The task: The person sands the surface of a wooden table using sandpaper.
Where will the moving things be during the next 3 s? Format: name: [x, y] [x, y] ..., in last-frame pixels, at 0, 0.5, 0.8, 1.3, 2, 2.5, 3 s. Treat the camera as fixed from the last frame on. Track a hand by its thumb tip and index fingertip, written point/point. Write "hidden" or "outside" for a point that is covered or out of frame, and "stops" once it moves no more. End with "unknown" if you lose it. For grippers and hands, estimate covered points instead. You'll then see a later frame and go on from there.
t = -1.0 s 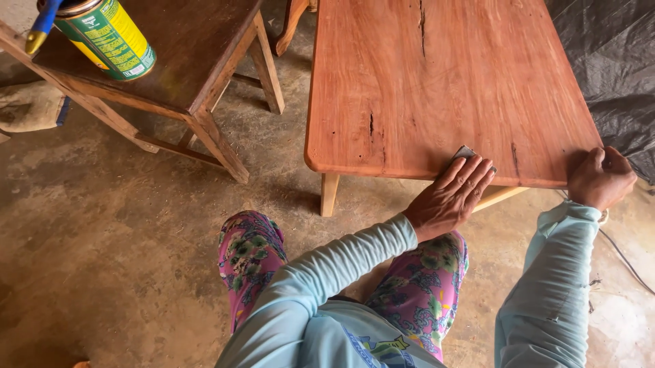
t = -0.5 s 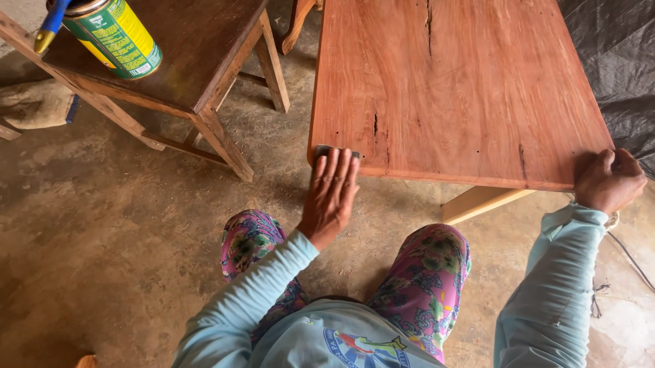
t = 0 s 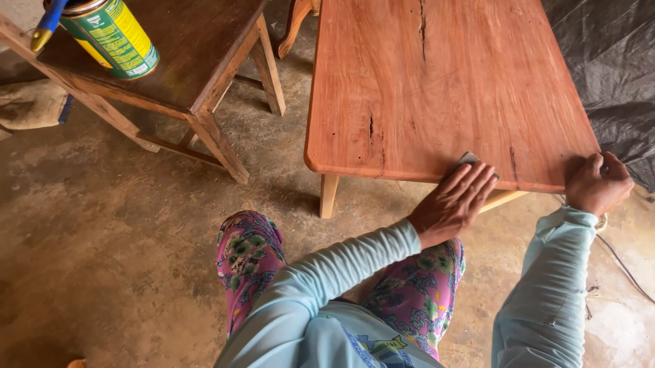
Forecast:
small gray piece of sandpaper: [475, 167] [340, 159] [462, 168] [324, 169] [445, 173] [424, 182] [422, 185]
left hand: [477, 202]/[493, 175] [364, 183]/[355, 161] [471, 203]/[485, 174] [341, 193]/[340, 166] [449, 206]/[465, 180] [416, 204]/[444, 183] [412, 200]/[444, 184]

